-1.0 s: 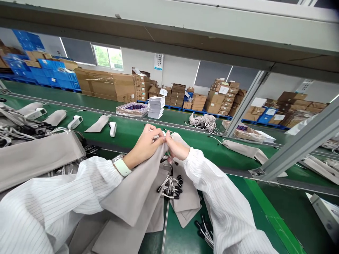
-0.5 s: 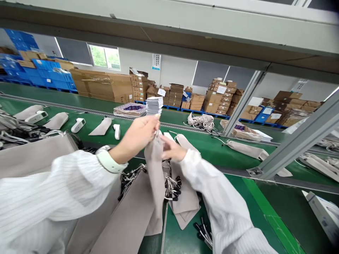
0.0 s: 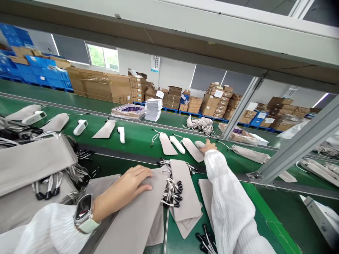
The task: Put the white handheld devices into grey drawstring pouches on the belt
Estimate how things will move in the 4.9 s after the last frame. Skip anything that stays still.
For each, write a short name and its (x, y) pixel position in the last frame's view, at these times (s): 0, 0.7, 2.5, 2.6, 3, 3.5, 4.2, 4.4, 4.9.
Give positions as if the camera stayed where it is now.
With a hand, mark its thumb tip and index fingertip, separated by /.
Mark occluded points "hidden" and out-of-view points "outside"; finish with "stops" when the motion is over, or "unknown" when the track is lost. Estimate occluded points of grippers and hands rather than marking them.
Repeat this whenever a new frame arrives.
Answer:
grey drawstring pouch: (201, 147) (262, 160) stops
grey drawstring pouch: (135, 215) (142, 208) (199, 148) (202, 148) (202, 158) (254, 166) stops
grey drawstring pouch: hidden hidden (138, 219) (138, 220) (139, 192) (149, 205) (148, 207) (150, 208) (146, 205)
stack of grey pouches: (130, 231) (130, 231) (130, 231) (128, 238) (136, 224) (147, 229) stops
white handheld device: (177, 145) (180, 133) hidden hidden hidden hidden hidden hidden hidden
white handheld device: (121, 134) (121, 134) (121, 134) (121, 134) (121, 134) (177, 142) (170, 138) (162, 142) hidden
left hand: (151, 186)/(154, 176) (153, 175)/(151, 179) (146, 172)/(138, 171) (140, 197)/(132, 195) (138, 177)/(130, 174) (148, 169)/(149, 159) (152, 166)/(147, 171) (156, 159)/(153, 163) (147, 156)/(142, 161)
right hand: (203, 147)/(209, 141) (178, 132)/(190, 121) (197, 123)/(193, 122) (205, 125)/(203, 126) (197, 143)/(201, 137) (173, 147)/(174, 141) (174, 127)/(180, 119) (166, 131)/(161, 133) (164, 136)/(155, 153)

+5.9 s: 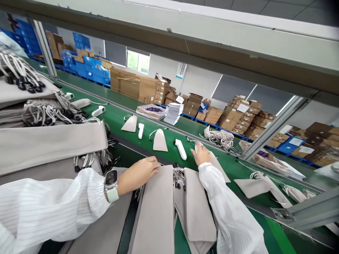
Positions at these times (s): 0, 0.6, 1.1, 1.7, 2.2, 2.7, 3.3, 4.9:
grey drawstring pouch: (198, 148) (219, 159) (276, 188) stops
grey drawstring pouch: (157, 210) (162, 203) (187, 214) (200, 204) (205, 159) (251, 180) stops
grey drawstring pouch: hidden hidden (171, 243) (171, 243) (171, 243) (158, 199) (172, 194) (201, 146)
white handheld device: (181, 149) (194, 134) hidden hidden hidden hidden hidden hidden
white handheld device: (141, 131) (141, 131) (141, 131) (141, 131) (141, 131) (178, 141) (210, 128) hidden
left hand: (160, 168)/(162, 170) (164, 161)/(159, 165) (176, 149)/(173, 152) (174, 141)/(173, 151) (160, 172)/(161, 168) (155, 167)/(151, 172) (169, 160)/(164, 168) (172, 168)/(173, 163)
right hand: (192, 150)/(196, 144) (192, 139)/(196, 126) (189, 135)/(171, 152) (168, 166)/(160, 156) (203, 154)/(209, 148) (175, 150)/(177, 143) (181, 138)/(197, 119) (206, 131)/(207, 129)

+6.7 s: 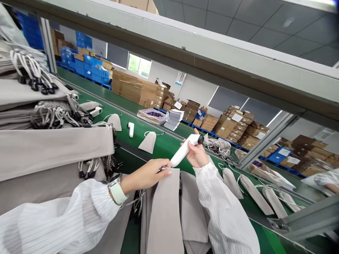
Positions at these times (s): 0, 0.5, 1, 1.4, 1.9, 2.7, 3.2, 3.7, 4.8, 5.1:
grey drawstring pouch: (165, 212) (172, 228) (172, 216) (178, 207) (181, 184) (197, 161) (211, 170) stops
grey drawstring pouch: hidden hidden hidden hidden (171, 221) (171, 221) (160, 212) (168, 219) (181, 218) (184, 212)
white handheld device: (184, 150) (189, 153) (186, 150) (192, 152) hidden hidden hidden hidden hidden hidden
white handheld device: (131, 129) (131, 129) (131, 129) (131, 129) (131, 129) (131, 129) (159, 146) (189, 146) (205, 157) (198, 157)
left hand: (172, 171)/(167, 174) (181, 201)/(175, 204) (178, 183)/(173, 188) (174, 166)/(172, 172) (170, 162)/(162, 178) (163, 180)/(162, 179) (163, 181)/(159, 178) (163, 187)/(159, 181) (175, 180)/(165, 181) (177, 172)/(171, 172)
right hand: (188, 142)/(195, 130) (178, 149)/(187, 144) (184, 146)/(192, 141) (192, 141)/(190, 140) (193, 142)/(189, 145) (197, 158)/(203, 152) (166, 152)/(169, 143) (182, 154)/(188, 136) (190, 145)/(198, 137) (190, 147)/(183, 146)

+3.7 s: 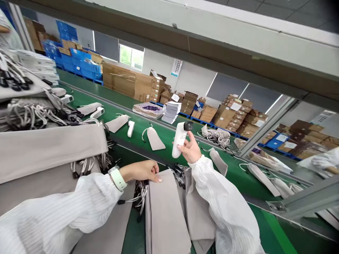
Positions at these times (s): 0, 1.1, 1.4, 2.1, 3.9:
grey drawstring pouch: (168, 213) (182, 213) (185, 208) (172, 186) (227, 154)
white handheld device: (180, 138) (204, 150) (195, 149) hidden hidden
left hand: (163, 181)/(158, 175) (173, 175)/(163, 176) (175, 166)/(169, 167) (171, 154)/(170, 164) (186, 160)/(182, 163)
right hand: (179, 147)/(186, 129) (188, 137)/(196, 128) (188, 140)/(181, 138) (178, 156)/(170, 157) (237, 144)/(233, 145)

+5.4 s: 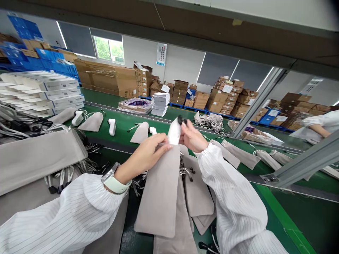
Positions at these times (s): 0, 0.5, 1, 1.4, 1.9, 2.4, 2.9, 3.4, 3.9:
grey drawstring pouch: (159, 190) (136, 199) (165, 177) (216, 135) (228, 153) stops
grey drawstring pouch: hidden (163, 201) (163, 201) (163, 201) (163, 201) (166, 199) (168, 199) (167, 192) (144, 198)
white handheld device: (153, 131) (153, 131) (153, 131) (153, 131) (182, 141) (193, 124) (188, 128) (180, 132) hidden
left hand: (170, 144)/(165, 150) (164, 136)/(163, 141) (156, 130)/(159, 142) (168, 165)/(166, 166) (169, 168)/(163, 169) (167, 162)/(164, 158) (167, 163)/(161, 165) (172, 155)/(163, 159) (165, 140)/(160, 148)
right hand: (180, 124)/(177, 125) (165, 135)/(153, 150) unknown

